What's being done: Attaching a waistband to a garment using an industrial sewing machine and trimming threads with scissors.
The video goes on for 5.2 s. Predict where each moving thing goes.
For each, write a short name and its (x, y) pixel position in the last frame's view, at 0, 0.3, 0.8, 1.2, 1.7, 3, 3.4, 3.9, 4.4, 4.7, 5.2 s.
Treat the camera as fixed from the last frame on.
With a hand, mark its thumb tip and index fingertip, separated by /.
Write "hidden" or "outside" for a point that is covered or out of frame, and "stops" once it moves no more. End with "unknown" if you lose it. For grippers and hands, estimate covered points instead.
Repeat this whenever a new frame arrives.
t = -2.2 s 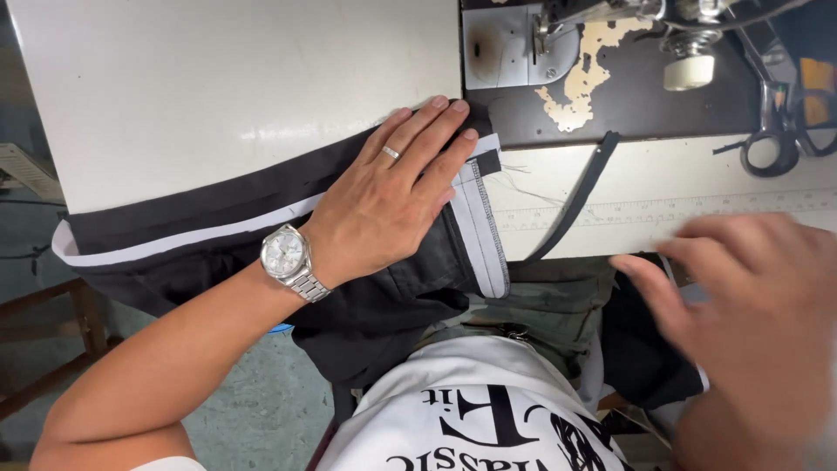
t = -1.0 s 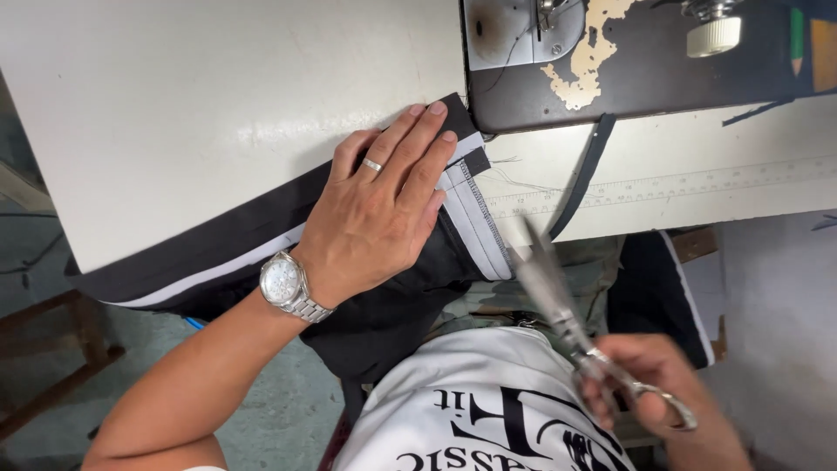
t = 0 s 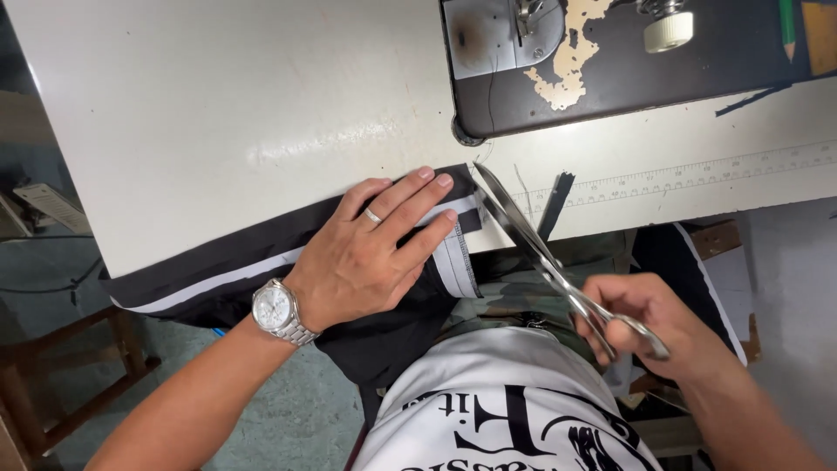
black trousers with white-lined waistband: (347, 324) (341, 304) (349, 309) (342, 297) (351, 285) hidden (278, 179) (293, 160) (291, 152) (296, 145) (290, 152)
large metal scissors: (556, 275) (697, 155) (790, 39) stops
left hand: (429, 244)/(454, 213) (418, 202)/(433, 166) (411, 195)/(427, 151) (416, 188)/(422, 137) (454, 161)/(432, 188) unknown
right hand: (609, 331)/(591, 336) (669, 236)/(698, 239) (444, 267)/(453, 221) (397, 292)/(428, 221) (396, 285)/(427, 216) (631, 50)/(599, 0) (568, 137)/(573, 123) (566, 138)/(549, 124) (564, 127)/(534, 116) (564, 123)/(528, 113) (601, 89)/(555, 77)

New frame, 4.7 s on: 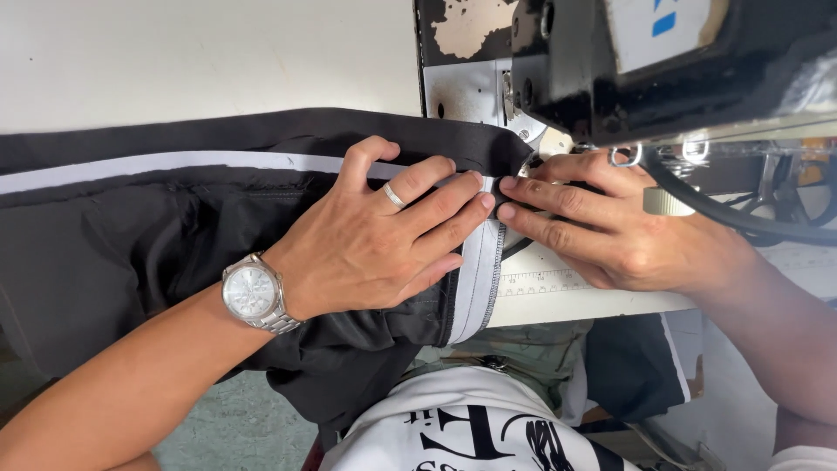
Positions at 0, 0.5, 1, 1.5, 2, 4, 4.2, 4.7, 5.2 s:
black trousers with white-lined waistband: (235, 233) (228, 236) (239, 233) (239, 247) (246, 249) (253, 249) (253, 250) (260, 251) (245, 255)
left hand: (462, 249)/(484, 197) (459, 257)/(483, 207) (458, 257)/(483, 209) (458, 255)/(481, 206) (486, 219)/(483, 200) (480, 221)/(491, 174) (482, 218)/(492, 170) (488, 211)/(499, 162) (485, 208)/(492, 161)
right hand: (539, 225)/(502, 211) (581, 190)/(534, 171) (584, 180)/(522, 158) (536, 234)/(505, 211) (559, 202)/(509, 183) (636, 91)/(602, 80) (630, 105)/(626, 113) (616, 118)/(605, 132) (657, 228)/(630, 215)

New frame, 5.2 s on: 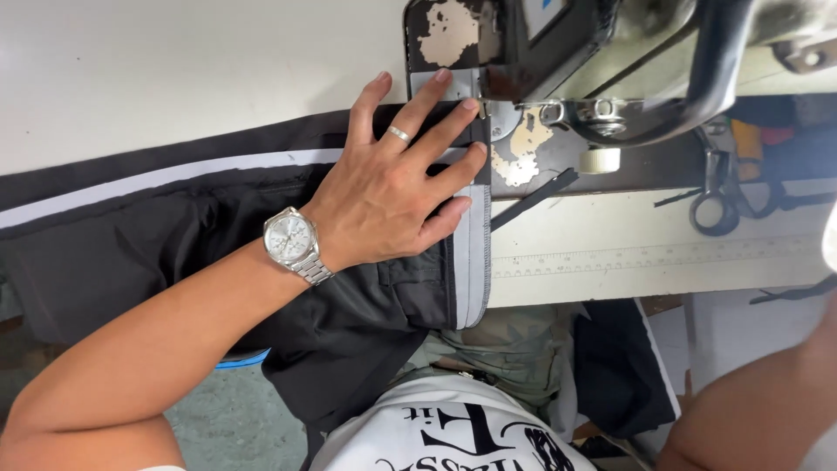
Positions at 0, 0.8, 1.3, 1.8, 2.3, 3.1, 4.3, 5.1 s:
black trousers with white-lined waistband: (255, 229) (276, 280) (285, 306) (269, 243) (295, 241) (267, 242) (280, 277) (268, 275)
left hand: (469, 196)/(474, 153) (458, 205)/(460, 159) (468, 202)/(462, 165) (451, 174)/(461, 157) (461, 178)/(474, 160) (446, 161)/(446, 182) (433, 173)/(430, 195) (423, 166)/(416, 200)
right hand: (614, 206)/(589, 194) (403, 334)/(390, 325) (529, 269)/(529, 281) (494, 181)/(498, 161) (525, 185)/(508, 167) (503, 191)/(474, 181) (520, 189)/(479, 187) (539, 178)/(506, 173)

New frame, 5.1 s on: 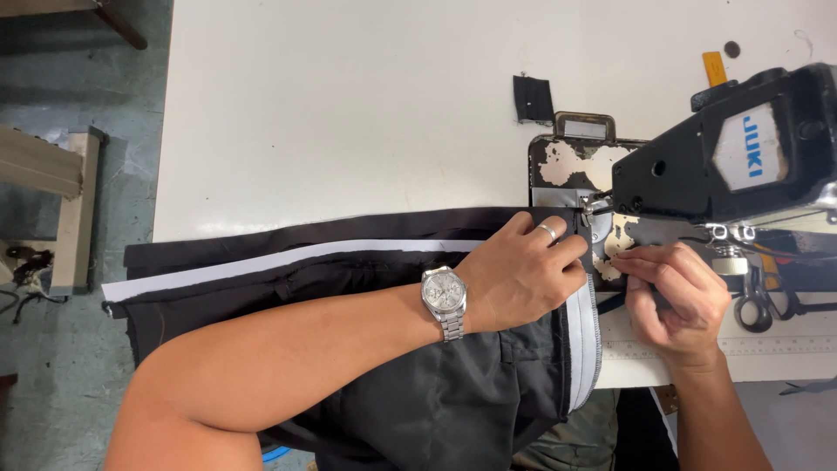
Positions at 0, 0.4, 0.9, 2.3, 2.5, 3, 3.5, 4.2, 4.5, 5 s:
left hand: (553, 255)/(545, 282) (553, 257)/(547, 280) (548, 258)/(549, 277) (570, 272)/(563, 269) stops
right hand: (646, 273)/(618, 267) (648, 274)/(622, 268) (650, 273)/(624, 266) (619, 282)/(606, 278) (619, 281)/(607, 278) (626, 279)/(610, 273) (629, 285)/(614, 277) stops

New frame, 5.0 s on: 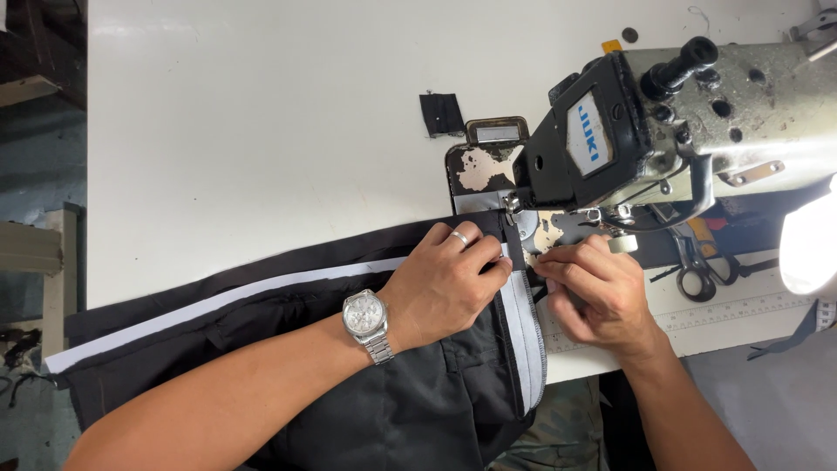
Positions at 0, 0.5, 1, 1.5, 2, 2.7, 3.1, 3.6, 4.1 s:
black trousers with white-lined waistband: (333, 370) (333, 367) (341, 379) (349, 387) (343, 376) (370, 359) (364, 357) (368, 353) (362, 358)
left hand: (495, 274)/(495, 267) (497, 275)/(495, 268) (501, 276)/(496, 269) (500, 281)/(501, 270) (497, 279)/(505, 264) (505, 289)/(514, 263) (499, 294)/(508, 266) (499, 295)/(508, 266) (498, 304)/(510, 268)
right hand: (551, 280)/(538, 275) (549, 280)/(536, 276) (542, 282)/(535, 278) (556, 266)/(551, 260) (543, 277)/(544, 270) (557, 273)/(527, 268) (558, 283)/(524, 267) (562, 289)/(532, 263) (559, 283)/(525, 267)

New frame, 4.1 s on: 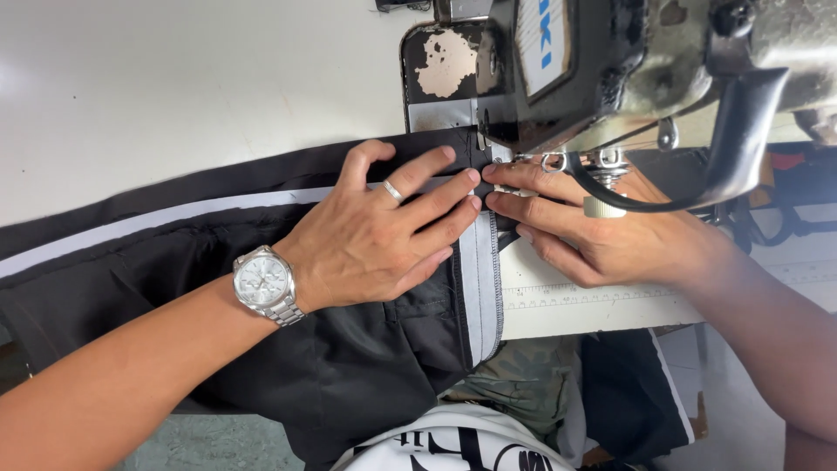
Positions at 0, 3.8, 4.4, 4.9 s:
black trousers with white-lined waistband: (275, 301) (241, 347) (260, 319) (261, 315)
large metal scissors: (756, 220) (756, 220) (714, 204) (713, 190)
left hand: (454, 246)/(473, 203) (355, 279)/(354, 188) (344, 106)/(334, 105) (350, 109)/(336, 109)
right hand: (536, 226)/(496, 202) (765, 273)/(751, 255) (743, 225)/(738, 209) (762, 239)/(762, 214)

